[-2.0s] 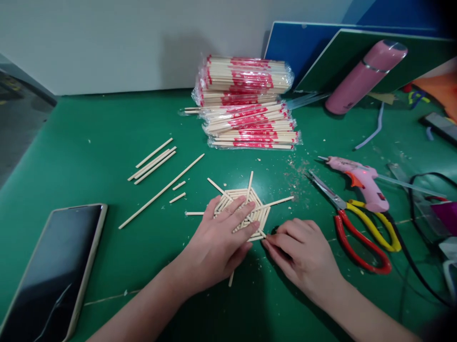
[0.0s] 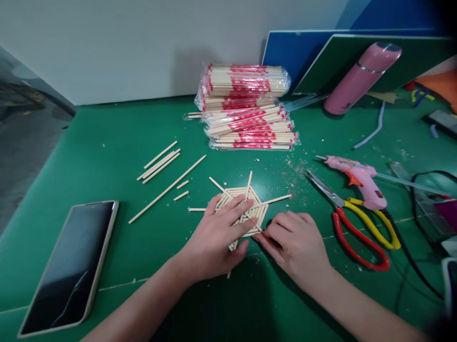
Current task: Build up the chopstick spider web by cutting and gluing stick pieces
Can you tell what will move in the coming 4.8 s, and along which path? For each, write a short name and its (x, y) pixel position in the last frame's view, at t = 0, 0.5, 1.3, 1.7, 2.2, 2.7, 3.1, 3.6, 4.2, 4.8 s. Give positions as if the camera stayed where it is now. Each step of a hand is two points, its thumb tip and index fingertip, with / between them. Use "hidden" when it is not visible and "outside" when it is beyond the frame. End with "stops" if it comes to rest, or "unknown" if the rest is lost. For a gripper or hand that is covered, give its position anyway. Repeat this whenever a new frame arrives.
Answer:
left hand: (243, 241)/(260, 224) (233, 239)/(259, 222) (244, 245)/(260, 224) (240, 244)/(260, 224) (236, 242)/(258, 231) (235, 243)/(258, 232) (242, 240)/(255, 225) (243, 237)/(258, 223) (238, 240)/(251, 235) (229, 222)/(223, 234)

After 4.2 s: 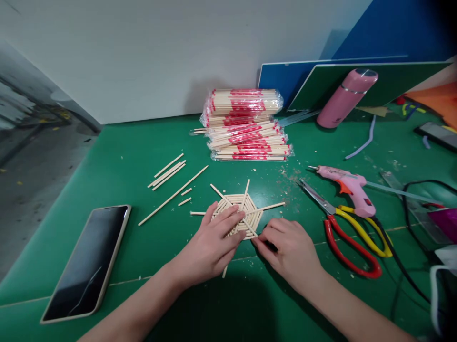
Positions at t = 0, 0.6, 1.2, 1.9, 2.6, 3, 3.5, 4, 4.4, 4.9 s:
left hand: (234, 243)/(247, 239) (224, 224)/(219, 235) (245, 243)/(258, 230) (248, 248)/(259, 229) (251, 244)/(259, 230) (251, 244)/(259, 230) (249, 243)/(260, 231) (240, 246)/(249, 223) (243, 242)/(248, 236) (241, 239)/(248, 233)
right hand: (257, 237)/(264, 245) (257, 238)/(265, 246) (258, 238)/(263, 246) (261, 244)/(259, 244) (273, 230)/(279, 240) (263, 239)/(263, 244) stops

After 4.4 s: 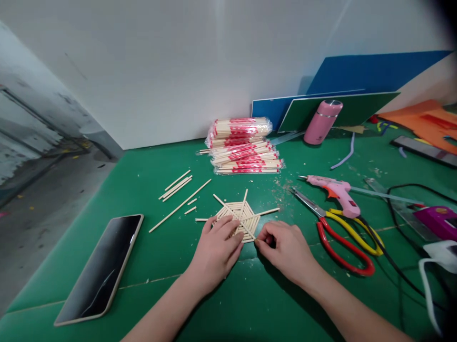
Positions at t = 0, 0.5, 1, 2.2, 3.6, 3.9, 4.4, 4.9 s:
pink hot glue gun: (338, 191) (338, 191) (338, 191) (338, 191) (338, 191) (338, 191) (339, 190) (329, 210)
right hand: (261, 241)/(263, 246) (260, 239)/(262, 245) (261, 241)/(263, 247) (262, 242)/(263, 246) (343, 227)/(350, 218) (343, 231)/(345, 221) (345, 212)/(363, 206) unknown

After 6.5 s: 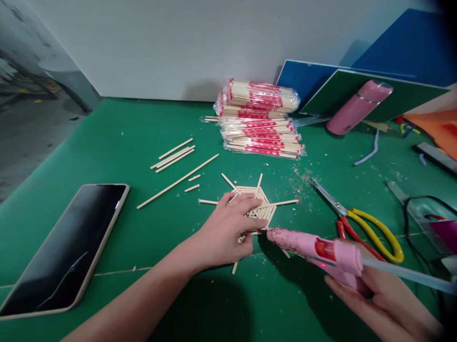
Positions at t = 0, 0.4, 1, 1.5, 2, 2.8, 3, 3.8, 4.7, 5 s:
pink hot glue gun: (330, 255) (346, 254) (369, 230) (372, 245) (370, 248) (377, 192) (374, 192) stops
chopstick spider web: (248, 209) (248, 209) (252, 209) (260, 207) (260, 207) (249, 209) stops
left hand: (246, 235)/(270, 229) (247, 235)/(270, 229) (261, 236)/(275, 216) (289, 223)/(288, 227) (259, 206)/(261, 214) (258, 243)/(265, 233) (256, 239)/(263, 234) (262, 232)/(264, 234) stops
right hand: (335, 286)/(323, 264) (344, 288)/(332, 257) (373, 261)/(350, 244) (379, 281)/(347, 258) (377, 287)/(345, 259) (376, 203)/(374, 205) (369, 201)/(373, 199) (274, 233)/(275, 243) stops

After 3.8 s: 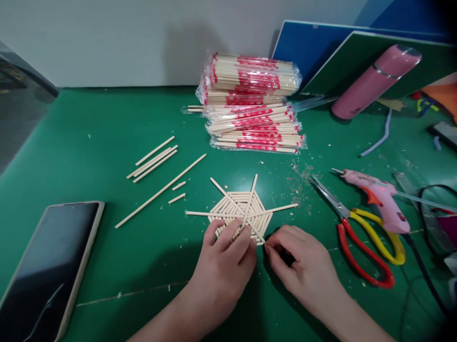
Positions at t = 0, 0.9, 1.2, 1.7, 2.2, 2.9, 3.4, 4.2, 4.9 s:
left hand: (256, 251)/(258, 247) (256, 252)/(259, 243) (258, 251)/(260, 243) (255, 249)/(257, 244) (229, 259)/(240, 245) (249, 254)/(254, 243) (249, 257)/(256, 244) (246, 261)/(259, 242) (249, 261)/(265, 242)
right hand: (270, 246)/(271, 256) (270, 248)/(270, 256) (269, 248)/(271, 257) (269, 249)/(271, 256) (270, 249)/(274, 258) (270, 254)/(267, 255) (268, 254)/(262, 254) (270, 255)/(271, 250) (271, 257)/(262, 257)

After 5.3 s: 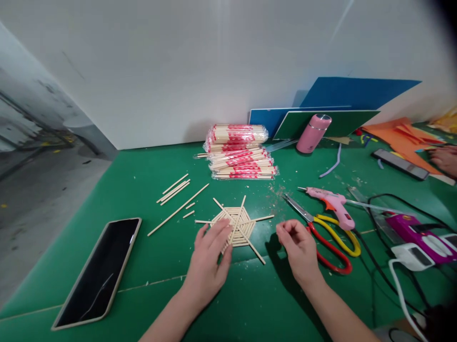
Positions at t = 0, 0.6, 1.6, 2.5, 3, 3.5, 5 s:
left hand: (224, 247)/(232, 231) (254, 308)/(265, 298) (253, 238)/(254, 239) (249, 287)/(242, 307) (225, 258)/(223, 263) (222, 254)/(220, 263) (220, 260)/(216, 266)
right hand: (278, 228)/(284, 235) (258, 287)/(246, 259) (292, 271)/(291, 287) unknown

